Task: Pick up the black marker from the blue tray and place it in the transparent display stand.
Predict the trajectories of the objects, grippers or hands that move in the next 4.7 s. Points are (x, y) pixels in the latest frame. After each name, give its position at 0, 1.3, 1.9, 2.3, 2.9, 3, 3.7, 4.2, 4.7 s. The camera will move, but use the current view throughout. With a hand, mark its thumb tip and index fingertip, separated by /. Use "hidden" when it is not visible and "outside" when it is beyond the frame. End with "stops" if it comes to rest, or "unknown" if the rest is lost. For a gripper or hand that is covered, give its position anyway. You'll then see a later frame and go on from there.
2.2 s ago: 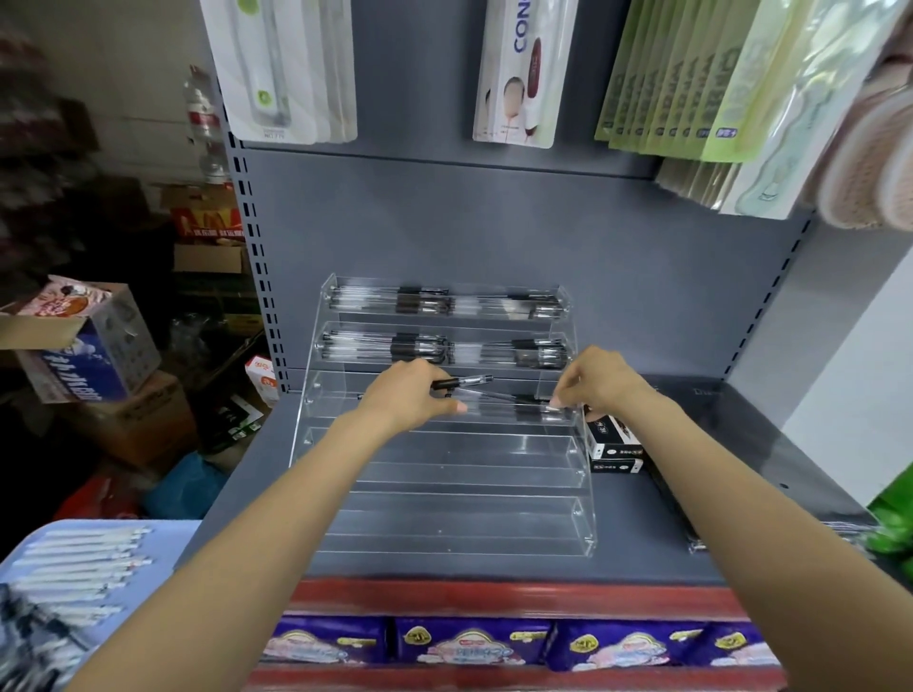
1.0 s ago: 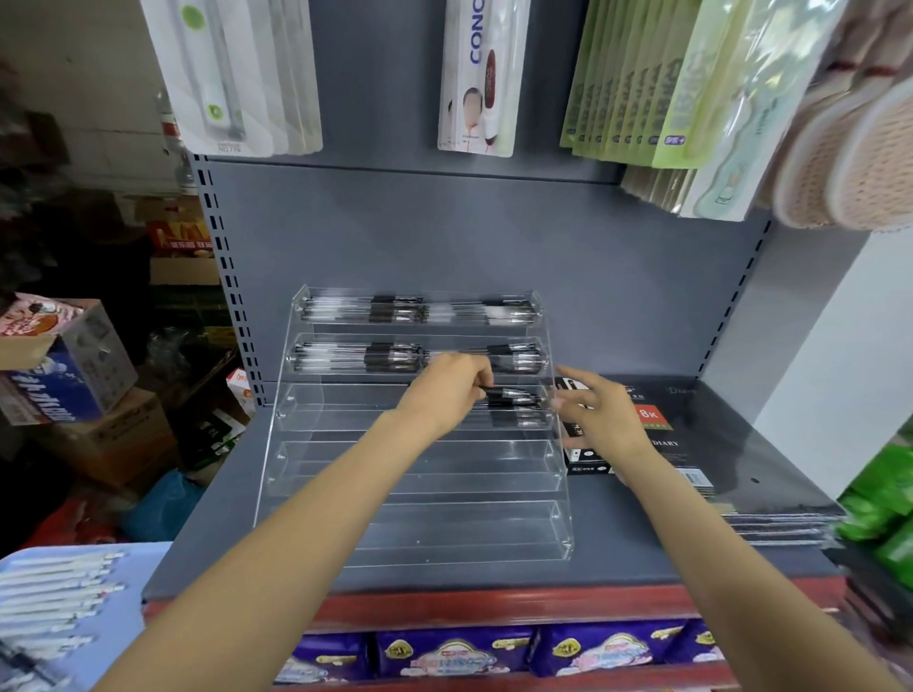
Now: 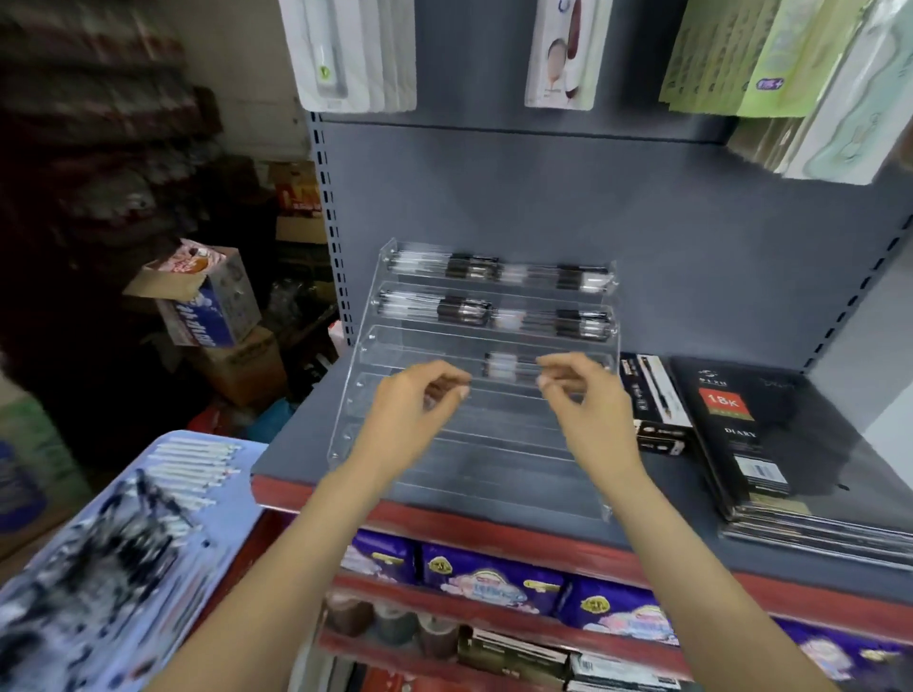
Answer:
black-capped clear pen: hidden (155, 505) (158, 515) (168, 509) (189, 404) (225, 383) (457, 331) (427, 345) (415, 343)
black-capped clear pen: hidden (112, 486) (123, 486) (130, 497) (127, 377) (156, 350) (362, 323) (353, 320) (386, 321)
left hand: (463, 390)/(471, 386) (91, 532)/(119, 499) (111, 498)/(136, 475) (123, 495)/(146, 481) (143, 358)/(145, 372) (170, 347)/(181, 356) (368, 317)/(383, 312) (366, 318)/(374, 328) (392, 318)/(408, 301)
right hand: (541, 380)/(534, 363) (143, 515)/(178, 504) (147, 519)/(174, 526) (160, 500)/(170, 503) (175, 383)/(204, 398) (220, 370)/(232, 376) (481, 333)/(473, 328) (450, 340)/(450, 337) (430, 325)/(431, 309)

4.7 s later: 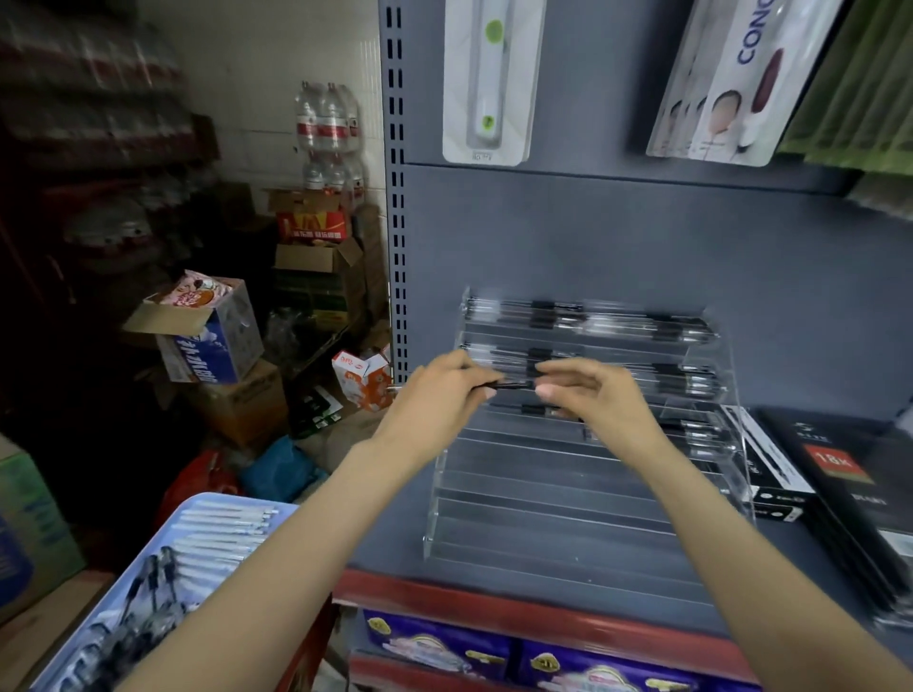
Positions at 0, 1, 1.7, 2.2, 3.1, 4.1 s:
black-capped clear pen: (485, 385) (514, 407) (497, 412) hidden hidden hidden
black-capped clear pen: hidden hidden hidden hidden (155, 600) (268, 468)
black-capped clear pen: hidden hidden hidden hidden (129, 600) (242, 450)
left hand: (492, 382)/(504, 361) (458, 401)/(451, 375) (431, 411)/(430, 396) (144, 568)/(156, 560) (117, 608)/(135, 596) (269, 453)/(272, 452)
right hand: (537, 390)/(535, 371) (561, 408)/(562, 403) (511, 410)/(502, 396) (201, 566)/(194, 554) (155, 615)/(167, 612) (255, 494)/(271, 474)

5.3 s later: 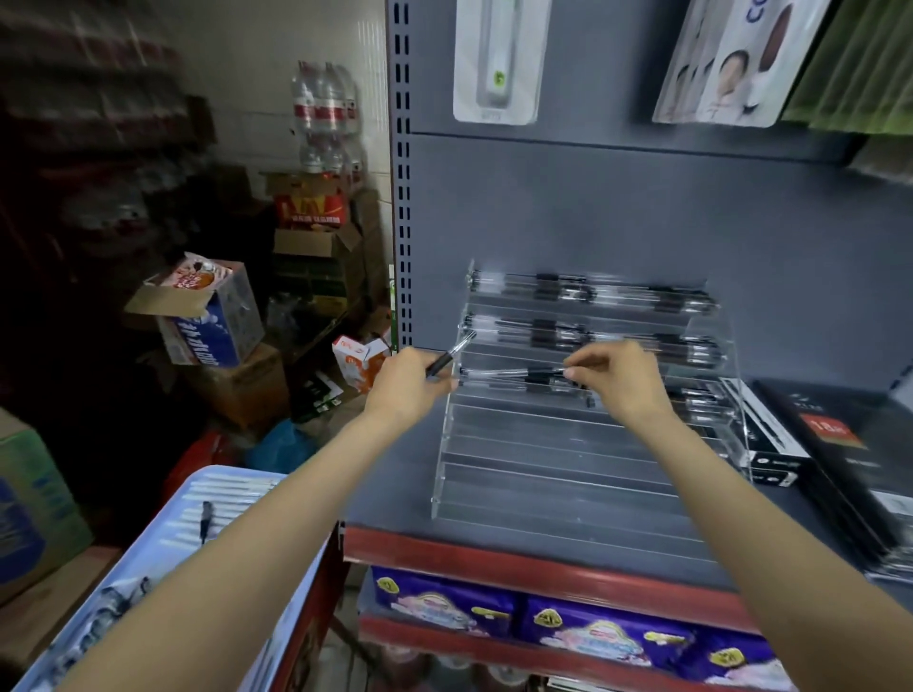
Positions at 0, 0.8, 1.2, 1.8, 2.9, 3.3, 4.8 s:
black-capped clear pen: (432, 368) (479, 361) (538, 355) (519, 380) hidden hidden hidden
black-capped clear pen: (204, 531) (204, 531) (204, 531) (204, 531) (204, 531) (206, 542) (640, 400)
black-capped clear pen: hidden hidden hidden hidden hidden (162, 599) (598, 385)
left hand: (457, 378)/(447, 381) (486, 365)/(477, 348) (469, 379)/(449, 334) (466, 386)/(453, 360) (70, 579)/(90, 570) (141, 591)/(167, 563) (633, 395)/(637, 389)
right hand: (565, 371)/(563, 363) (516, 355)/(514, 326) (593, 350)/(590, 342) (560, 382)/(555, 378) (160, 565)/(185, 533) (202, 567)/(220, 573) (689, 391)/(684, 379)

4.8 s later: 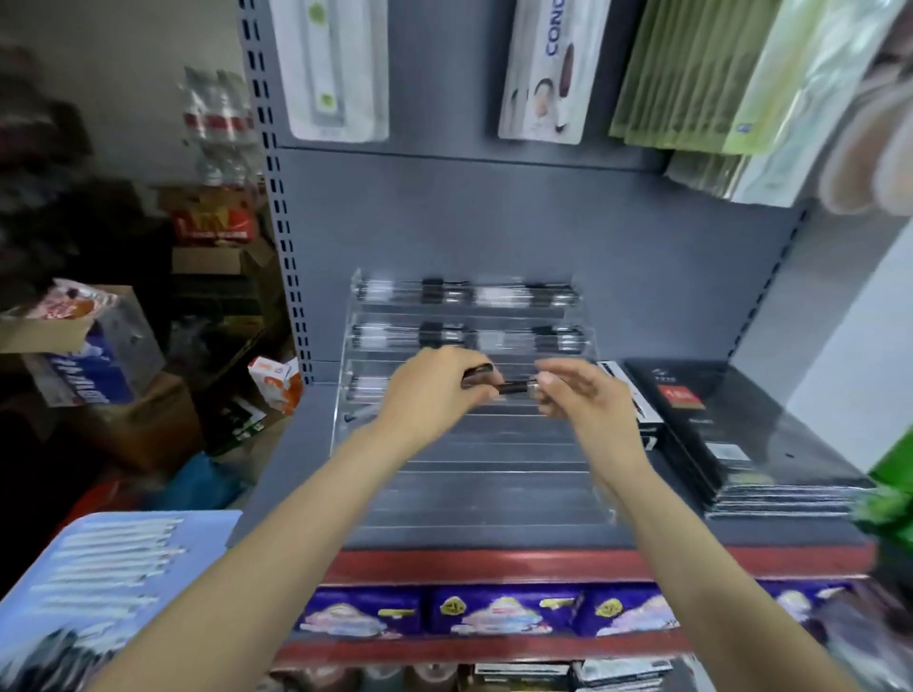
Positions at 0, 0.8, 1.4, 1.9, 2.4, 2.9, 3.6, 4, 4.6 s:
black-capped clear pen: (502, 388) (541, 380) (541, 380) hidden hidden hidden hidden hidden hidden
black-capped clear pen: (465, 378) (468, 362) (510, 362) (535, 376) (542, 381) (542, 384) hidden hidden hidden
left hand: (496, 384)/(500, 378) (536, 383)/(525, 377) (541, 356)/(544, 339) (558, 371)/(554, 372) (559, 377)/(564, 392) (526, 387)/(552, 371) (302, 416)/(315, 405) outside outside/(47, 661)
right hand: (540, 375)/(535, 365) (594, 405)/(589, 374) (594, 405)/(587, 374) (593, 405)/(587, 375) (593, 404)/(586, 371) (593, 404)/(586, 374) (348, 438)/(330, 427) (22, 660)/(22, 648) outside/(108, 680)

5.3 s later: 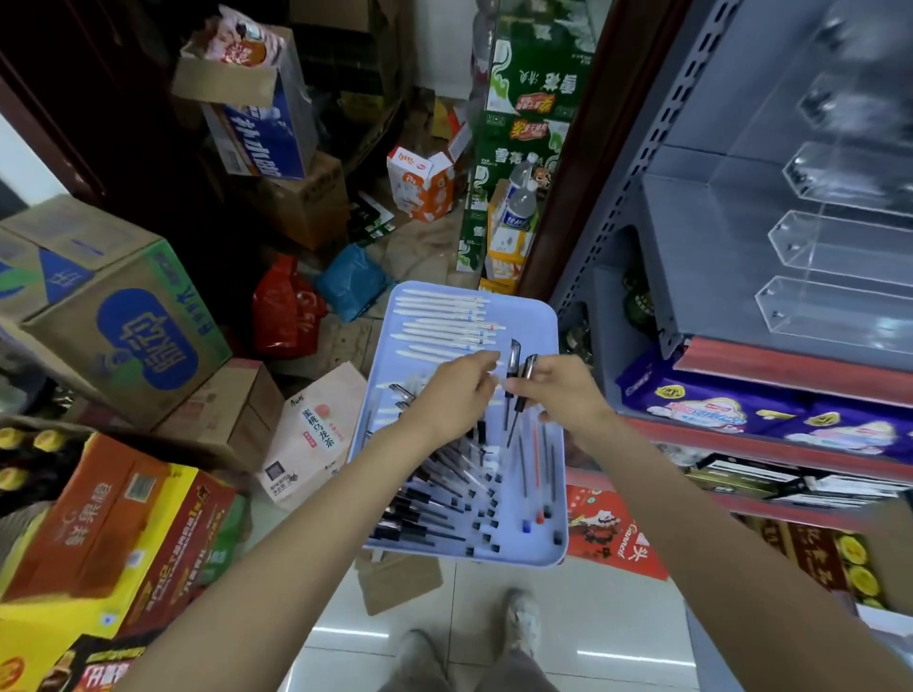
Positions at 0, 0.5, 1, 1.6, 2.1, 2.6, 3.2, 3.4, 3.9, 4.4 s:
black-capped clear pen: (521, 399) (777, 248) outside (877, 182) hidden hidden hidden hidden hidden hidden
black-capped clear pen: (509, 382) (734, 257) (870, 133) (870, 144) (897, 151) outside (883, 184) (879, 182) hidden hidden
left hand: (494, 374)/(497, 347) (724, 275)/(716, 281) (861, 141)/(860, 150) (876, 139)/(859, 151) (903, 143)/(882, 143) (893, 161)/(891, 89) (819, 192)/(812, 162) (818, 191)/(808, 156) (832, 186)/(822, 168) (469, 379)/(473, 376)
right hand: (501, 383)/(516, 394) (794, 225)/(812, 212) outside outside outside outside outside outside (909, 177)/(897, 168) (545, 391)/(528, 383)

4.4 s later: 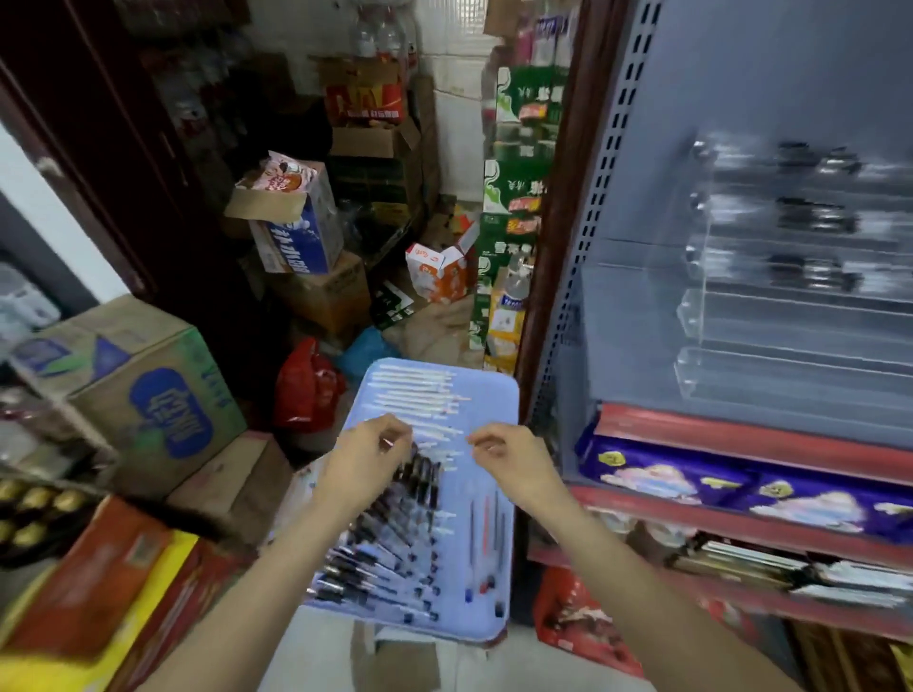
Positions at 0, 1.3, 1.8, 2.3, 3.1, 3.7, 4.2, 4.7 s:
black-capped clear pen: hidden (483, 400) (810, 256) (887, 228) (786, 257) hidden hidden hidden
black-capped clear pen: hidden (473, 410) (692, 277) (764, 221) (760, 223) (769, 227) (840, 239) (783, 256)
left hand: (407, 437)/(412, 435) (481, 438)/(480, 426) (687, 287)/(684, 292) (756, 230)/(744, 246) (749, 231)/(742, 245) (760, 239)/(750, 246) (738, 243)/(715, 199) (720, 260)/(708, 240)
right hand: (477, 450)/(465, 442) (485, 383)/(489, 386) (831, 261)/(871, 249) outside (825, 249)/(816, 250) (861, 212)/(848, 200) (909, 230)/(908, 220) (844, 255)/(832, 252)

